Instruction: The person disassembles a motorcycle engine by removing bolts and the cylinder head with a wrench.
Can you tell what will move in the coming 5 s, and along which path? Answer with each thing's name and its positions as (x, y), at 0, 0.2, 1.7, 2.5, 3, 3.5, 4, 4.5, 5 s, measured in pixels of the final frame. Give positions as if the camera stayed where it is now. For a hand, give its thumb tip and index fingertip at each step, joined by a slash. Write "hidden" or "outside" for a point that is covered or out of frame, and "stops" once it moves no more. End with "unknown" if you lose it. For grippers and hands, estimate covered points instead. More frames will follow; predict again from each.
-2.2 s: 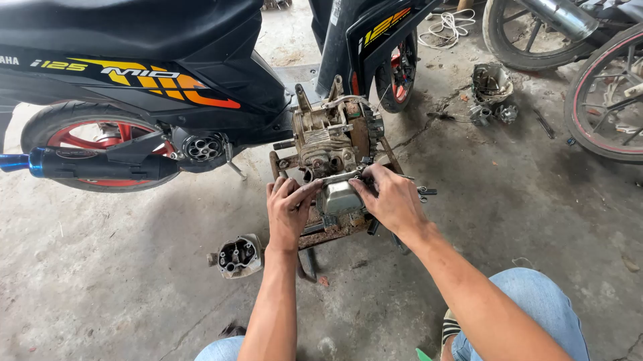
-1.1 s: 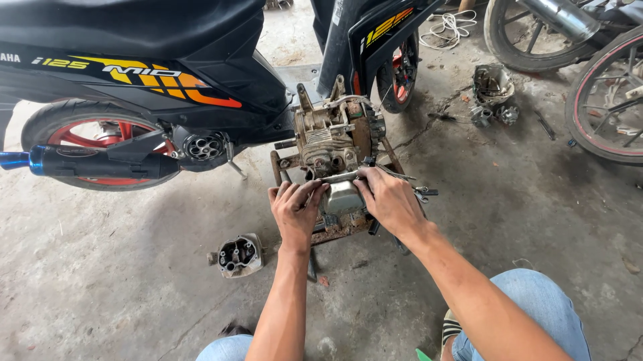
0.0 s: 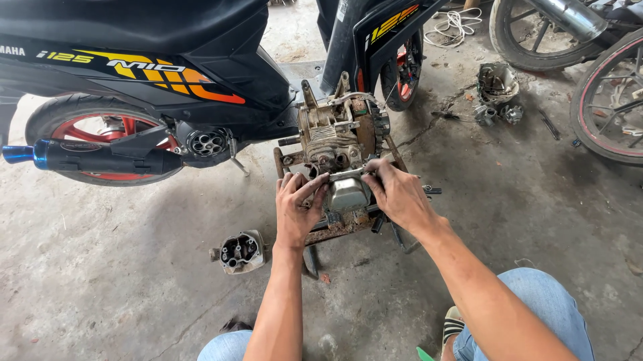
silver metal valve cover: (347, 194) (346, 192) (344, 193) (341, 197) (333, 204) (326, 208) (344, 199) stops
left hand: (328, 181)/(328, 177) (327, 183)/(327, 178) (329, 180)/(325, 176) (317, 184)/(325, 181) (315, 187)/(330, 187) (316, 185)/(324, 184) (317, 189)/(322, 193) (323, 187)/(327, 181) (324, 186)/(326, 184)
right hand: (369, 171)/(369, 171) (396, 160)/(384, 162) (345, 175)/(346, 202) (344, 176)/(340, 214) (346, 185)/(325, 221) (346, 193)/(313, 222) (351, 184)/(339, 218) (351, 173)/(348, 214) (352, 173)/(352, 213)

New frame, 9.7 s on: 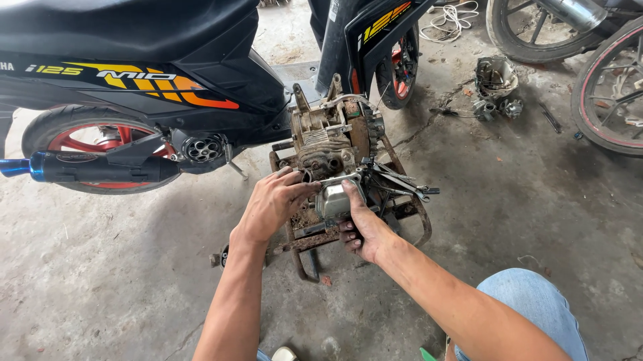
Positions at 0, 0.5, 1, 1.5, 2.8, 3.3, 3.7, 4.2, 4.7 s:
silver metal valve cover: (337, 198) (339, 197) (338, 199) (337, 199) (337, 226) (311, 251) (279, 248) (270, 224) (297, 211)
left hand: (312, 190)/(316, 190) (318, 192)/(321, 182) (312, 194)/(330, 193) (312, 196)/(320, 193) (321, 224)/(325, 219) (268, 221)/(271, 227) (265, 228)/(259, 244) (262, 216)/(256, 218) (285, 211)/(275, 216)
right hand: (345, 176)/(344, 216) (347, 175)/(345, 216) (346, 176)/(344, 217) (345, 174)/(345, 216) (341, 200)/(339, 239) (326, 240)/(323, 256) (298, 256)/(285, 246) (299, 266)/(313, 270) (322, 250)/(319, 245)

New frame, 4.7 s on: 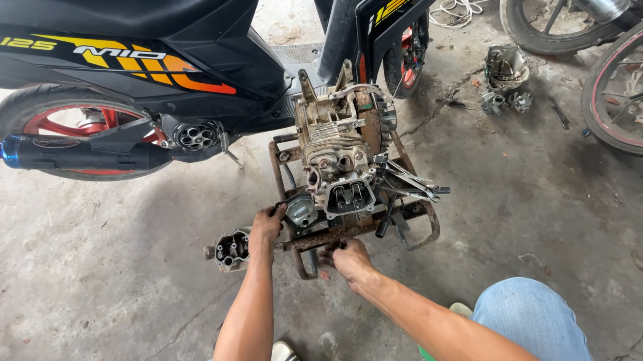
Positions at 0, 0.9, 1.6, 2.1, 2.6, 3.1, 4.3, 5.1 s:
silver metal valve cover: (299, 211) (299, 197) (292, 210) stops
left hand: (284, 206)/(273, 211) (292, 212)/(294, 204) (284, 187)/(281, 186) (340, 204)/(339, 199) (336, 204)/(338, 205) (340, 202)/(339, 205) (359, 207)/(347, 167) (356, 206)/(346, 173)
right hand: (325, 252)/(322, 246) (308, 229)/(299, 202) (337, 234)/(342, 230) (355, 200)/(359, 197) (352, 202)/(359, 203) (351, 200)/(358, 203) (357, 203)/(373, 169) (353, 189)/(375, 175)

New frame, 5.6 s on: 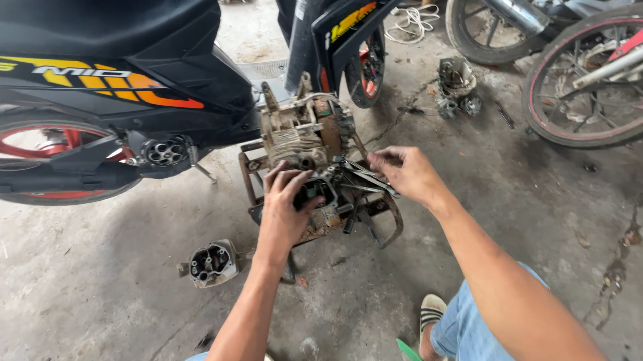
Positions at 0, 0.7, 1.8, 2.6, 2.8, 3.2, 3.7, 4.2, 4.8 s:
L-shaped steel socket wrench: hidden (396, 185) (406, 152) (341, 240) (338, 240) (339, 237) (336, 227) stops
left hand: (327, 203)/(313, 173) (322, 193)/(314, 174) (305, 182)/(301, 169) (324, 205)/(325, 199) (322, 204)/(322, 199) (320, 202)/(322, 196) (332, 198)/(310, 169) (332, 200)/(311, 171) (332, 202)/(314, 174)
right hand: (370, 157)/(372, 160) (394, 195)/(398, 188) (408, 195)/(398, 182) (347, 257)/(346, 259) (342, 257)/(342, 267) (341, 246)/(343, 263) (337, 235)/(338, 248) (337, 227)/(333, 248) (333, 232)/(336, 225)

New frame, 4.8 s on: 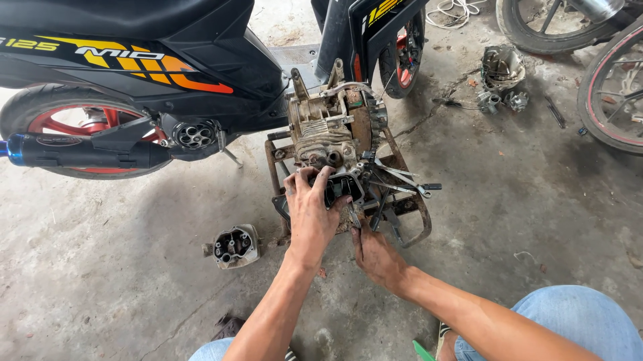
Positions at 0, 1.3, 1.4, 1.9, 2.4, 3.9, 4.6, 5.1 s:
L-shaped steel socket wrench: (356, 223) (357, 222) (358, 222) (357, 223) (357, 223) (369, 210) (350, 222) (358, 220)
right hand: (351, 230)/(355, 222) (357, 226)/(352, 227) (360, 226)/(353, 230) (355, 225)/(359, 240) (356, 229)/(357, 248) (371, 209)/(397, 229) (354, 224)/(347, 255) (359, 219)/(369, 245)

